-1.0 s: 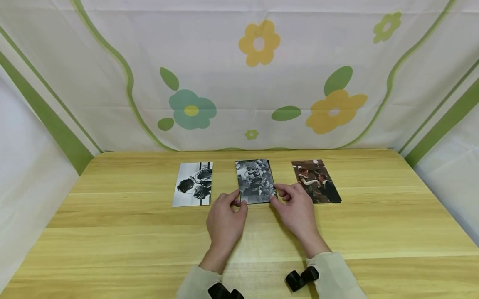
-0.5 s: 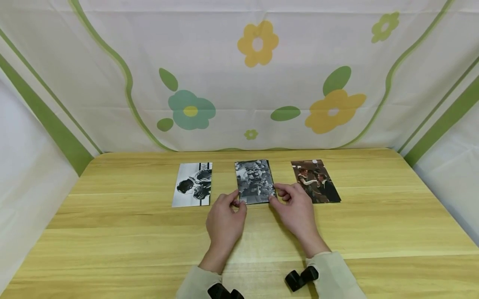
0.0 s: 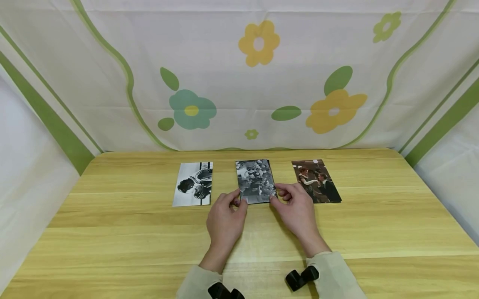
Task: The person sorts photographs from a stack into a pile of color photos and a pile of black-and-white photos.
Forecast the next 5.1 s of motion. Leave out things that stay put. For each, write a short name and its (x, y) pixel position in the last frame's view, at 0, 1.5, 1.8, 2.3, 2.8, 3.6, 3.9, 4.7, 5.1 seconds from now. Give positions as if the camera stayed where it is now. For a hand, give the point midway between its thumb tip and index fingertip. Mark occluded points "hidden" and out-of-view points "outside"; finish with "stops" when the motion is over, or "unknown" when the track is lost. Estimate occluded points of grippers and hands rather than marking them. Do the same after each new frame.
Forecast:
black-and-white crowd photo: (255, 182) (232, 175) (207, 176) (193, 180) (193, 184) stops
left hand: (242, 196) (214, 191) (186, 191) (173, 194) (173, 198) (174, 199) (172, 197) (203, 192) (237, 201)
right hand: (273, 193) (250, 190) (221, 191) (210, 194) (209, 198) (208, 199) (208, 197) (264, 193) (277, 193)

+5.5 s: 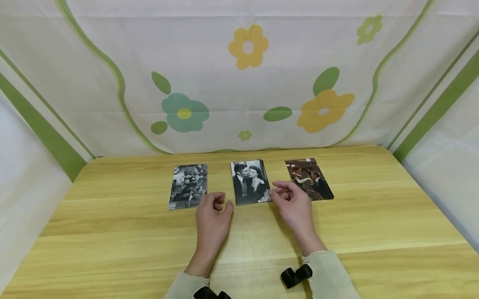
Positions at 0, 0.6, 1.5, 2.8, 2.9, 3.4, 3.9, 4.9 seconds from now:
black-and-white couple photo: (250, 182) (250, 182) (250, 182) (249, 177) (249, 177) (242, 177) (210, 177) (188, 186)
left hand: (227, 201) (234, 199) (236, 197) (234, 192) (234, 192) (226, 192) (190, 192) (167, 198)
right hand: (272, 190) (268, 190) (264, 192) (264, 188) (264, 188) (259, 187) (226, 191) (201, 197)

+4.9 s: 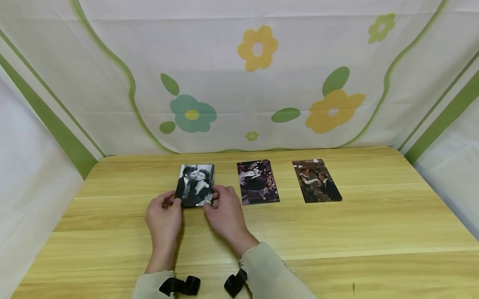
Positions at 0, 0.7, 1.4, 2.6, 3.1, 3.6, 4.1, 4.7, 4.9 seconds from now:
left hand: (174, 197) (173, 198) (224, 200) (240, 205) (243, 196) stops
right hand: (208, 197) (214, 200) (258, 191) (279, 190) (274, 190) stops

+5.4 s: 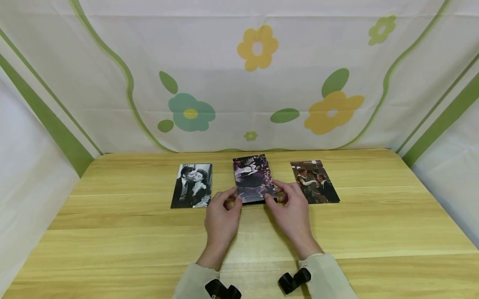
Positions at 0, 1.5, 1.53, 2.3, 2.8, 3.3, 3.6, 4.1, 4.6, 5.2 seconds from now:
purple floral color photo: (254, 178) (319, 177) (319, 177) (313, 181) stops
left hand: (238, 193) (308, 189) (308, 189) (304, 192) (304, 195) (304, 194) (297, 186) (257, 189) (239, 195) (237, 196)
right hand: (269, 190) (342, 180) (342, 181) (335, 186) (335, 185) (335, 180) (326, 178) (305, 180) (293, 182) (288, 186)

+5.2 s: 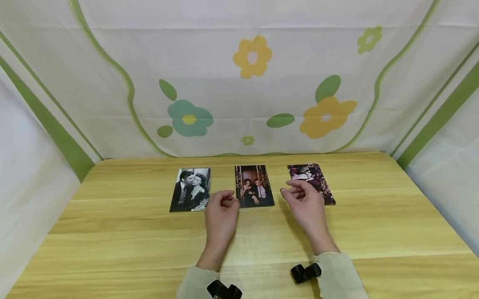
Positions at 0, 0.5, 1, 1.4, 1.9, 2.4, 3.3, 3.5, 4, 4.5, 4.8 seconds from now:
reddish color photo of seated couple: (254, 186) (254, 186) (254, 186) (254, 186) (253, 185) (253, 186) (252, 184) (253, 183) (252, 180) stops
left hand: (235, 199) (240, 198) (240, 199) (240, 199) (241, 200) (240, 199) (239, 197) (239, 197) (239, 195) (232, 189) (233, 192)
right hand: (285, 188) (274, 196) (269, 197) (267, 197) (265, 197) (265, 198) (265, 196) (266, 196) (267, 193) stops

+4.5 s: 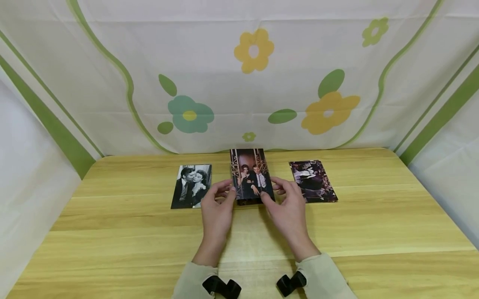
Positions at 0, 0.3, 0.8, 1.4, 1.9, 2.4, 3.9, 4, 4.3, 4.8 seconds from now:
reddish color photo of seated couple: (251, 174) (252, 174) (282, 171) (312, 171) (310, 176) (312, 180) stops
left hand: (233, 187) (235, 189) (267, 184) (302, 185) (303, 189) (304, 192) (301, 195) (300, 195) (284, 189) (229, 194)
right hand: (266, 187) (268, 187) (303, 180) (336, 178) (336, 183) (335, 187) (333, 187) (334, 185) (314, 180) (282, 184)

